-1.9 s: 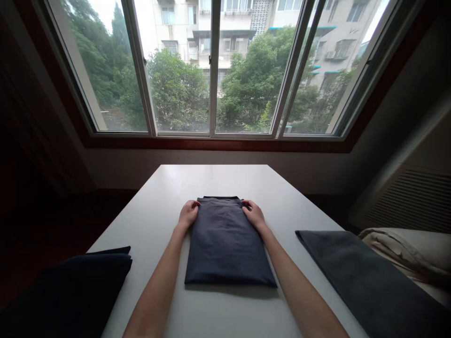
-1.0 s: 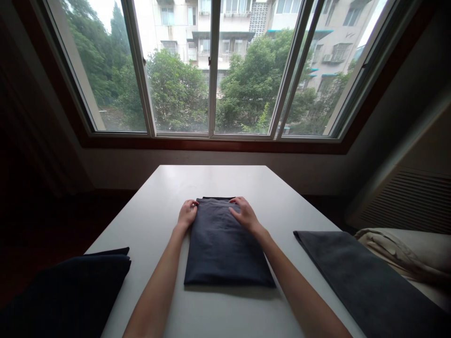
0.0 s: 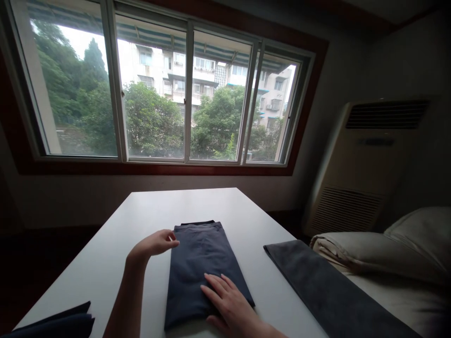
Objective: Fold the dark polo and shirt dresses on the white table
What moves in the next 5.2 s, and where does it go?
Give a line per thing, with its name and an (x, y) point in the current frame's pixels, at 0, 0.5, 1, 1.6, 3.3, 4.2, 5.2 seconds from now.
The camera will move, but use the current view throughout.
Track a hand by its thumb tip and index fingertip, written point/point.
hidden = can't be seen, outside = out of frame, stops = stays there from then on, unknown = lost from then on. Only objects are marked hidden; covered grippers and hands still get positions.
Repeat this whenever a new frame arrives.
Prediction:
folded navy garment: (203, 268) (203, 268) (224, 239) (306, 226) outside stops
black polo dress: (56, 327) (56, 327) (56, 327) (56, 327) (56, 327) hidden outside
left hand: (179, 244)/(176, 246) (207, 334)/(205, 326) (193, 255)/(198, 252) (269, 175)/(264, 179) outside (52, 316)/(36, 337) (127, 158)/(129, 174)
right hand: (208, 322)/(199, 290) (252, 305)/(238, 297) (264, 219)/(252, 219) (323, 162)/(313, 161) (276, 296)/(268, 290) (240, 313)/(239, 316) (243, 313)/(239, 313)

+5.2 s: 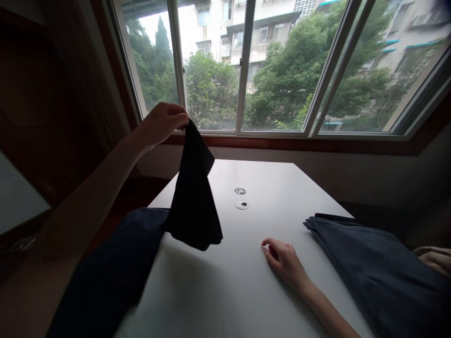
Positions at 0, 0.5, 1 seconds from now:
black polo dress: (194, 192) (279, 163) (239, 194)
left hand: (185, 116)/(187, 127) (253, 89)/(257, 102) (208, 161)/(202, 162)

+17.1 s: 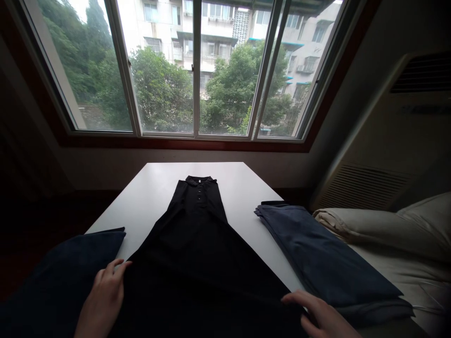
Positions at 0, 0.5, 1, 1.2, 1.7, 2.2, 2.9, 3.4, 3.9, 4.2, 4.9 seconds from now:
black polo dress: (199, 263) (201, 261) (200, 264) (200, 264) (200, 249) (198, 246) (200, 241) stops
left hand: (121, 275)/(131, 263) (115, 287)/(125, 274) (113, 293)/(121, 284) (145, 251)/(146, 251) (187, 203)/(187, 198) (158, 198)/(159, 193) (168, 198)/(170, 194) (145, 195)/(147, 193) (150, 191)/(152, 190) (182, 189)/(184, 183) (192, 190)/(194, 185)

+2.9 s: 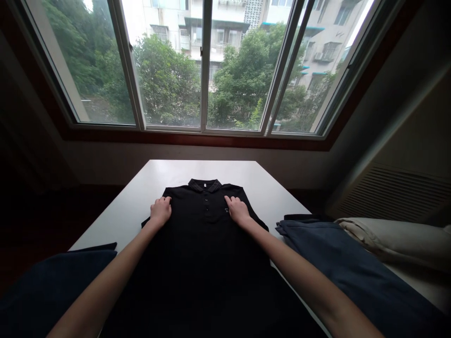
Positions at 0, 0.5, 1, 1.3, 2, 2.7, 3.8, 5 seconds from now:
black polo dress: (206, 258) (206, 256) (205, 256) (203, 256) (205, 254) (204, 249) (207, 258) (208, 263)
left hand: (169, 204)/(171, 200) (142, 200)/(144, 197) (148, 195)/(152, 194) (185, 194)/(188, 186) (197, 194)/(199, 188) (195, 190)/(196, 183) unknown

